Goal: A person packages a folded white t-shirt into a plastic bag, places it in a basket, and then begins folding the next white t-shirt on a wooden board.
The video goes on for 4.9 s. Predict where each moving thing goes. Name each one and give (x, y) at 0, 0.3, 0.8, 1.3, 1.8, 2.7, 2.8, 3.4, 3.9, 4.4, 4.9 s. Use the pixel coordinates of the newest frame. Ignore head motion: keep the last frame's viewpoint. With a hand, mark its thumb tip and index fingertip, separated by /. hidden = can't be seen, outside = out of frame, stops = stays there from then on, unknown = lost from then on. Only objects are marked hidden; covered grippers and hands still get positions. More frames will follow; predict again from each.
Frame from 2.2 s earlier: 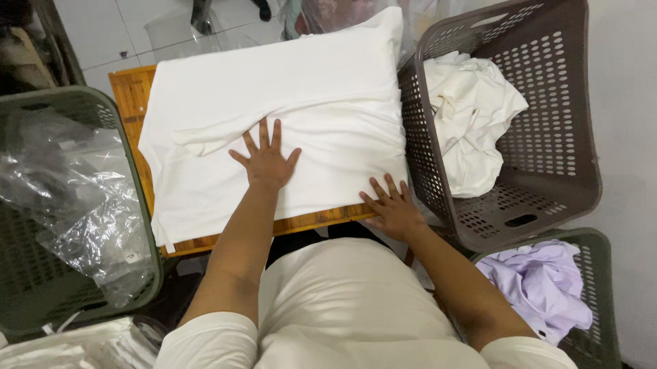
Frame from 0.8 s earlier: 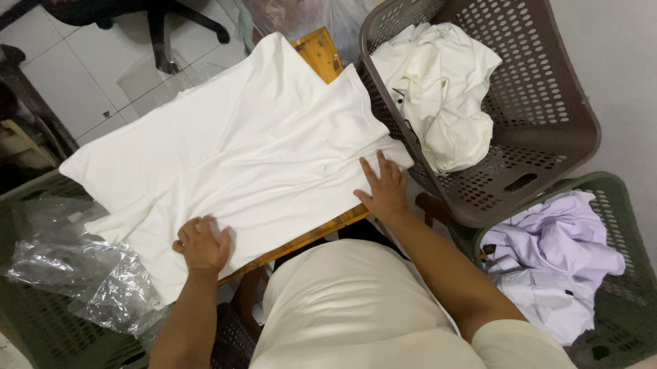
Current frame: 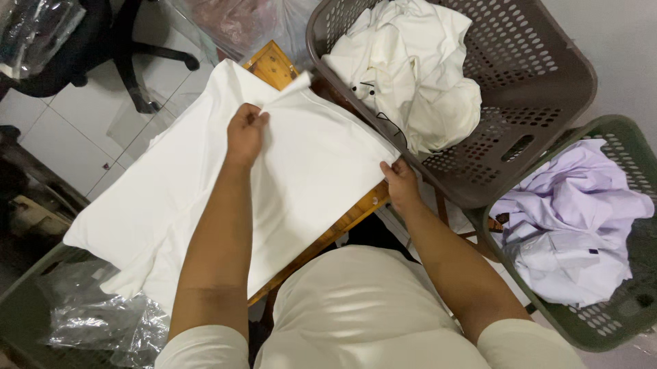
white t-shirt: (231, 182) (236, 178) (243, 177) (245, 176) (237, 174) (247, 165) (246, 165) (249, 191) (229, 208) (212, 221) (211, 221)
left hand: (266, 116)/(263, 116) (290, 105)/(269, 105) (303, 118)/(302, 108) (263, 106)/(248, 93) (235, 87)/(228, 88) (258, 47)/(273, 34) (270, 51)/(278, 37) (314, 172)/(301, 145) (188, 240)/(182, 221) (112, 248)/(111, 240) (85, 267)/(91, 261)
right hand: (380, 161)/(382, 158) (382, 150)/(377, 159) (392, 158)/(396, 159) (395, 161)/(397, 161) (390, 167)/(401, 163) (402, 167)/(402, 162) (403, 169)/(404, 163) (413, 174)/(418, 175) (388, 184)/(398, 173) (298, 219)/(300, 183) (307, 206)/(305, 170)

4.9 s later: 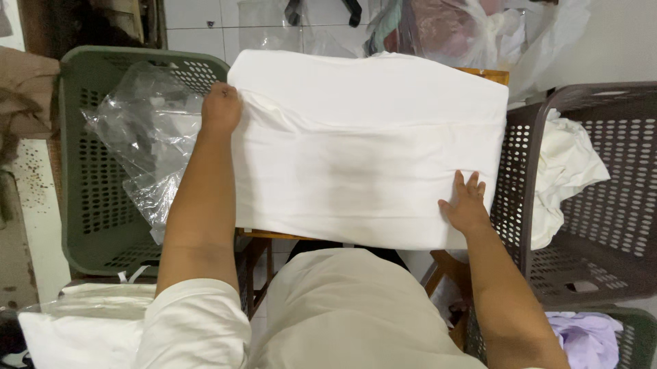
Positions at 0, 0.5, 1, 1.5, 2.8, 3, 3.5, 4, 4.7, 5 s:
white t-shirt: (364, 149) (365, 149) (363, 151) (360, 148) (342, 148) (356, 148) (357, 148) (362, 147) (373, 162) (370, 166)
left hand: (230, 91)/(232, 90) (255, 111)/(250, 110) (261, 74)/(263, 64) (291, 157)/(290, 145) (258, 127)/(261, 139) (253, 145)/(252, 145) (225, 138)/(225, 140) (228, 174)/(223, 149) (195, 153)/(198, 154) (198, 176)/(196, 171)
right hand: (441, 202)/(461, 174) (440, 203)/(459, 175) (440, 198)/(459, 175) (393, 154)/(395, 134) (308, 174)/(313, 159) (307, 174)/(314, 154) (410, 141)/(413, 115) (463, 149)/(470, 143) (507, 220)/(501, 206) (496, 245)/(495, 224)

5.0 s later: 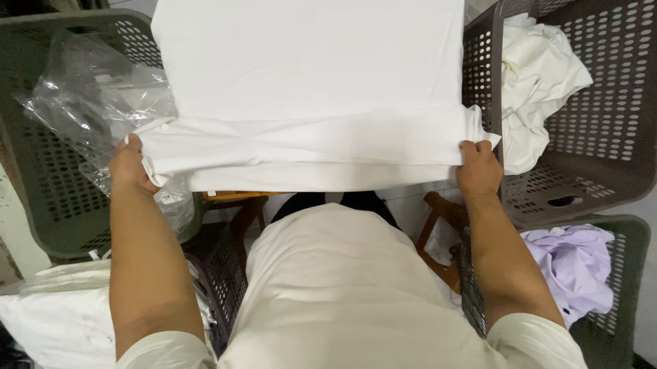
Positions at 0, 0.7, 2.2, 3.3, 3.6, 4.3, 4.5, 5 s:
white t-shirt: (316, 100) (315, 96) (322, 87) (298, 75) (308, 82) (326, 72) (327, 71) (358, 59)
left hand: (136, 138)/(135, 134) (183, 128)/(172, 136) (274, 127)/(268, 109) (161, 133)/(158, 139) (271, 138)/(249, 109) (318, 127)/(315, 100) (396, 111)/(396, 98) (462, 55)/(453, 57)
right hand: (466, 167)/(463, 146) (457, 181)/(464, 167) (478, 122)/(472, 130) (367, 94)/(388, 60) (422, 85)/(444, 62) (469, 112)/(482, 105) (465, 111)/(468, 117) (471, 116)/(471, 122)

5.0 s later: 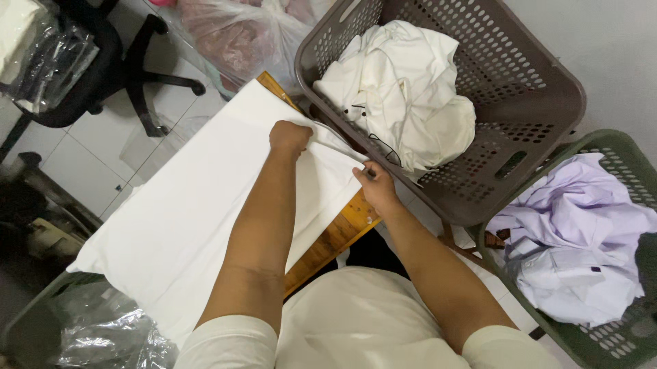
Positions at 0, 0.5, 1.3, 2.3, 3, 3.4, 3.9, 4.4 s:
white t-shirt: (224, 205) (227, 201) (220, 209) (214, 236) (199, 256) (214, 249) (210, 249) (211, 237)
left hand: (307, 133)/(303, 138) (313, 113)/(301, 104) (284, 189)/(282, 171) (283, 288)/(268, 257) (209, 191)/(214, 199) (222, 197)/(223, 193) (215, 181)/(217, 168) (191, 167)/(195, 152)
right hand: (351, 170)/(361, 169) (362, 169)/(368, 171) (354, 183)/(365, 161) (285, 142)/(284, 112) (248, 212)/(244, 202) (277, 190)/(267, 170) (249, 186)/(236, 160) (269, 95)/(268, 86)

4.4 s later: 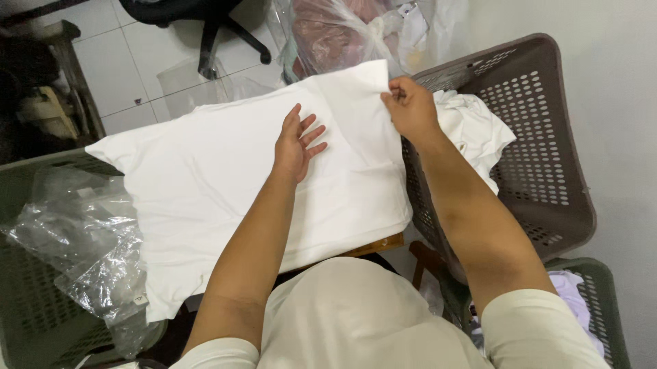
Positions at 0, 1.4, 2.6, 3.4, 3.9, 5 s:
white t-shirt: (267, 184) (264, 190) (225, 228) (219, 246) (217, 254) (251, 239)
left hand: (295, 117)/(297, 106) (258, 136)/(264, 124) (56, 212)/(66, 199) (56, 272)/(59, 256) (80, 310)/(87, 304) (136, 259)/(135, 273)
right hand: (384, 96)/(387, 88) (428, 122)/(427, 121) (381, 142)/(399, 123) (307, 174)/(298, 161) (282, 229)/(282, 208) (315, 205)/(309, 190)

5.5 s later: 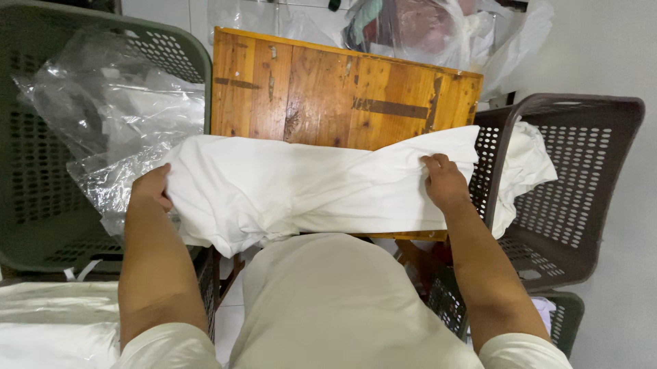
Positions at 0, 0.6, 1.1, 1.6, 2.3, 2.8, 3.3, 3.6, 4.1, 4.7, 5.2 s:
white t-shirt: (323, 191) (314, 189) (320, 189) (345, 192) (355, 191) (371, 160) (366, 177) (359, 183) (353, 185) (339, 179) (340, 182)
left hand: (174, 165)/(161, 180) (155, 190)/(147, 174) (162, 191)/(128, 153) (280, 151)/(282, 143) (287, 177)/(277, 168) (205, 79)/(208, 62) (220, 140)/(218, 120) (198, 202)/(215, 176) (222, 214)/(236, 187) (230, 206)/(229, 212) (237, 193)/(227, 186)
right hand: (430, 179)/(425, 161) (465, 216)/(468, 207) (459, 244)/(465, 237) (488, 224)/(496, 219) (524, 135)/(516, 126) (556, 115)/(549, 101) (525, 173)/(517, 159) (506, 210)/(498, 192) (501, 226)/(499, 207) (472, 228)/(470, 216) (457, 227)/(462, 216)

